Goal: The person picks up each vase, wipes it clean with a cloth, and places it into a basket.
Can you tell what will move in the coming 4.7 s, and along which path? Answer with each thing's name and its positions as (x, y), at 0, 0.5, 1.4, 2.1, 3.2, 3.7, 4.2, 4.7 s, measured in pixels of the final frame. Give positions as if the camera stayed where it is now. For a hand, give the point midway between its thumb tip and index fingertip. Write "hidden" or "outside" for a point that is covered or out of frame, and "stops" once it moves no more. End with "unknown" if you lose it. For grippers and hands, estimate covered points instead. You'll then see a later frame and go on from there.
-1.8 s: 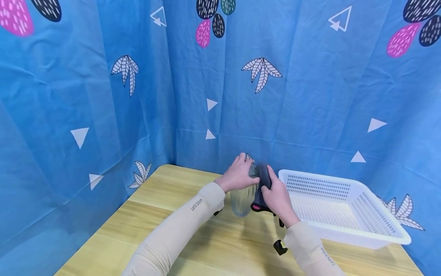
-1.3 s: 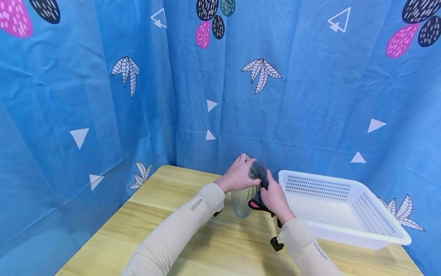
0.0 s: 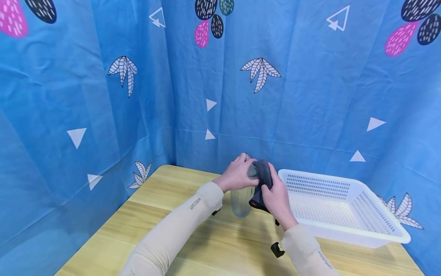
dark gray and pink cloth: (260, 186) (257, 194) (258, 196) (254, 212) (254, 208) (255, 211) (258, 190) (253, 211)
right hand: (265, 174) (261, 183) (263, 182) (255, 195) (257, 191) (255, 196) (262, 178) (253, 196)

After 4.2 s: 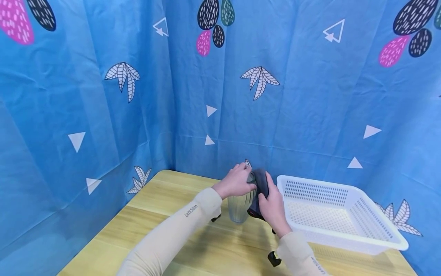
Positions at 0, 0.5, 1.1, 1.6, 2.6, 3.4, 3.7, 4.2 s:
dark gray and pink cloth: (258, 195) (252, 216) (255, 210) (256, 194) (257, 201) (255, 209) (254, 223) (257, 201)
right hand: (262, 183) (252, 201) (260, 194) (260, 181) (261, 185) (258, 193) (256, 206) (260, 188)

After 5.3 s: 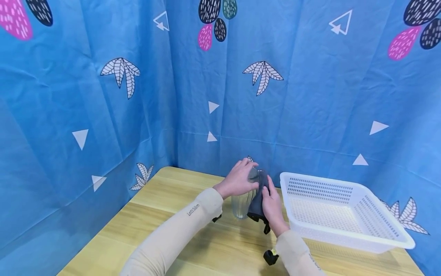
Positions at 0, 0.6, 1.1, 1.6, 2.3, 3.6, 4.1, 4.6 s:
dark gray and pink cloth: (258, 199) (257, 219) (261, 198) (256, 217) (260, 219) (256, 224) (261, 198) (253, 217)
right hand: (263, 182) (260, 199) (265, 179) (261, 198) (261, 196) (260, 201) (266, 180) (259, 198)

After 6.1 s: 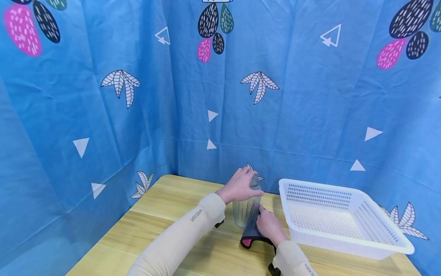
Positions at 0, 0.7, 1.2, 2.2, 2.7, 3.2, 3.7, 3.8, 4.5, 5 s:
dark gray and pink cloth: (252, 226) (263, 197) (256, 218) (260, 196) (252, 223) (258, 222) (259, 200) (258, 204) (254, 227) (259, 197)
right hand: (258, 208) (265, 179) (262, 199) (264, 178) (258, 206) (260, 197) (262, 181) (262, 184) (257, 206) (262, 179)

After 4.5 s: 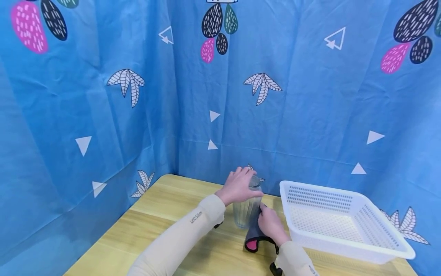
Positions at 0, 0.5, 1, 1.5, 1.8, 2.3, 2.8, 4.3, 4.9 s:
dark gray and pink cloth: (255, 229) (261, 199) (253, 229) (258, 225) (262, 204) (257, 217) (256, 229) (259, 226) (264, 195)
right hand: (259, 208) (264, 181) (257, 209) (260, 200) (265, 184) (261, 195) (258, 205) (260, 203) (263, 182)

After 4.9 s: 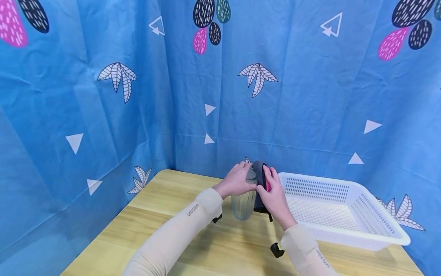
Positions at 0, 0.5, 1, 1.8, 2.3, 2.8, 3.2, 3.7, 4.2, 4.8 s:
dark gray and pink cloth: (260, 189) (257, 213) (258, 208) (259, 198) (256, 218) (259, 193) (258, 202) (255, 221) (259, 192) (257, 222)
right hand: (259, 176) (258, 195) (261, 188) (260, 183) (257, 199) (262, 178) (261, 186) (255, 203) (262, 179) (257, 203)

